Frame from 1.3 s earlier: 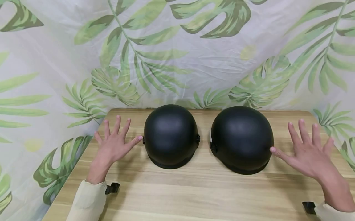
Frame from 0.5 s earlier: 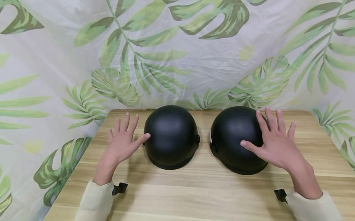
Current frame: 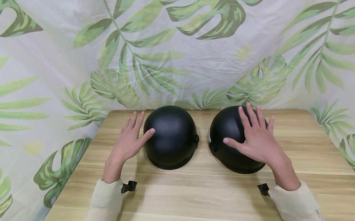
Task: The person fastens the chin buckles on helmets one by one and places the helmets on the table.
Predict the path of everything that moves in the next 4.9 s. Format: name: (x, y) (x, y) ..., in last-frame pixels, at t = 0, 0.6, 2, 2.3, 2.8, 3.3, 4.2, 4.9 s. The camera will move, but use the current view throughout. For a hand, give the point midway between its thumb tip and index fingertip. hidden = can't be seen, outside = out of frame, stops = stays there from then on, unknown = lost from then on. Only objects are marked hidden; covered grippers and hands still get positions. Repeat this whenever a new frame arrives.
black helmet with chin strap: (170, 137) (170, 137) (170, 137) (170, 136) (170, 136) (170, 136) (166, 135) (164, 133)
right hand: (225, 123) (207, 119) (180, 121) (180, 123) unknown

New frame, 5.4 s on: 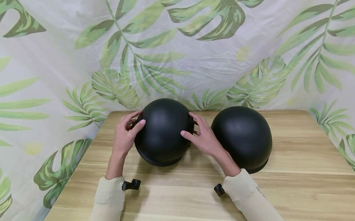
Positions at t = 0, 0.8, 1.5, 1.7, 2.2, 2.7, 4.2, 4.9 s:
left hand: (137, 116) (135, 112) (134, 110) (133, 109) (134, 108) (142, 111) (137, 114) (134, 118)
right hand: (179, 122) (178, 120) (180, 123) (179, 122) (178, 125) (174, 129) (181, 121) (187, 121)

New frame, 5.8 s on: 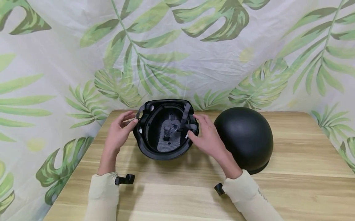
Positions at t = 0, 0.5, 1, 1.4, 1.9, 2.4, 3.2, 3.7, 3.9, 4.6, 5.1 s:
left hand: (130, 115) (125, 115) (126, 115) (129, 113) (127, 110) (128, 111) (132, 115) (132, 111) (133, 111) (144, 114) (157, 119)
right hand: (184, 122) (166, 122) (152, 128) (156, 135) (161, 139) (161, 139) (160, 140) (156, 133) (157, 132) (165, 133) (171, 132)

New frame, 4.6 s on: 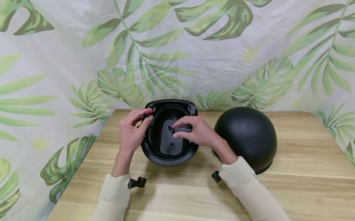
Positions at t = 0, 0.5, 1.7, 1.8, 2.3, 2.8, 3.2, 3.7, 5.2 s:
black helmet with chin strap: (170, 132) (174, 133) (176, 133) (176, 133) (175, 140) (174, 139) (175, 141) stops
left hand: (146, 114) (159, 119) (161, 123) (162, 123) (161, 122) (163, 123) (165, 125) stops
right hand: (167, 133) (173, 132) (184, 118) (181, 119) (181, 121) (178, 124) (178, 124) (177, 125) (177, 128)

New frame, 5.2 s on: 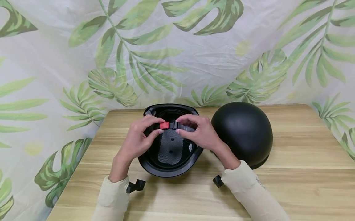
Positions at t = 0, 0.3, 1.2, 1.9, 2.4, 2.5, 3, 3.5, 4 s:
left hand: (159, 127) (159, 128) (161, 129) (162, 130) (162, 133) (162, 133) (161, 135) (160, 131) (142, 122)
right hand: (170, 127) (171, 126) (169, 128) (169, 129) (169, 132) (169, 132) (169, 135) (168, 133) (178, 123)

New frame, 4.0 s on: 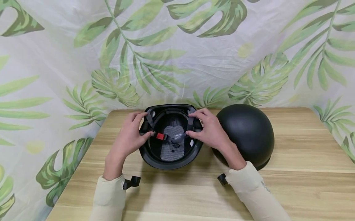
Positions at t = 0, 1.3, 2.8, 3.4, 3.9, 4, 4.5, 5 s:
black helmet with chin strap: (171, 136) (164, 129) (161, 126) (161, 125) (161, 129) stops
left hand: (144, 122) (135, 115) (131, 115) (133, 114) (138, 116) stops
right hand: (181, 124) (182, 123) (180, 132) (179, 135) (178, 140) stops

